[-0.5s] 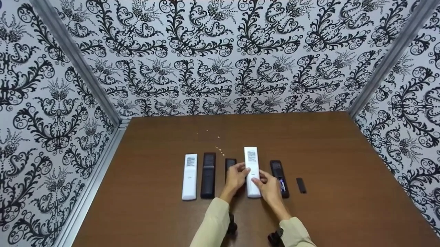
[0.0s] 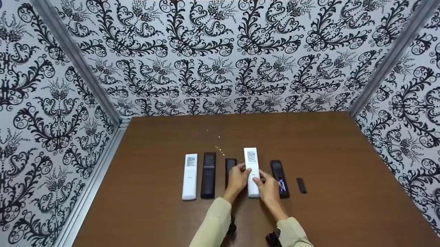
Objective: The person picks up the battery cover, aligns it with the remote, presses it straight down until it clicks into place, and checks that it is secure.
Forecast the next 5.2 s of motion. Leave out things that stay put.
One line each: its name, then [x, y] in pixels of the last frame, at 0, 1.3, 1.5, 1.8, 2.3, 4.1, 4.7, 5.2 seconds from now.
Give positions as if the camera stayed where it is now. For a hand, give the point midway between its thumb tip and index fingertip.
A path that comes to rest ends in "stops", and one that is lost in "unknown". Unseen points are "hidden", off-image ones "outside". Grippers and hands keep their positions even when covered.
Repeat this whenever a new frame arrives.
left hand: [251, 168] [250, 171] [251, 171] [258, 170] [277, 175] stops
right hand: [258, 176] [259, 176] [263, 177] [270, 178] [293, 182] [300, 193] [296, 187] [296, 190]

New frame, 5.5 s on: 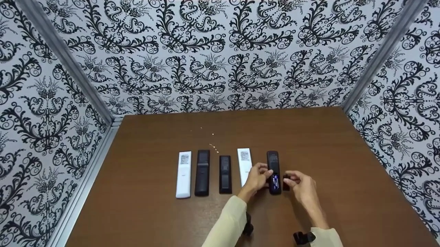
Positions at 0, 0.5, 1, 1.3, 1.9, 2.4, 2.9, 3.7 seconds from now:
black battery cover: [286, 183] [277, 181] [275, 183] [275, 184] [275, 184] [275, 184] [274, 184] hidden
right hand: [287, 179] [279, 179] [277, 178] [277, 177] stops

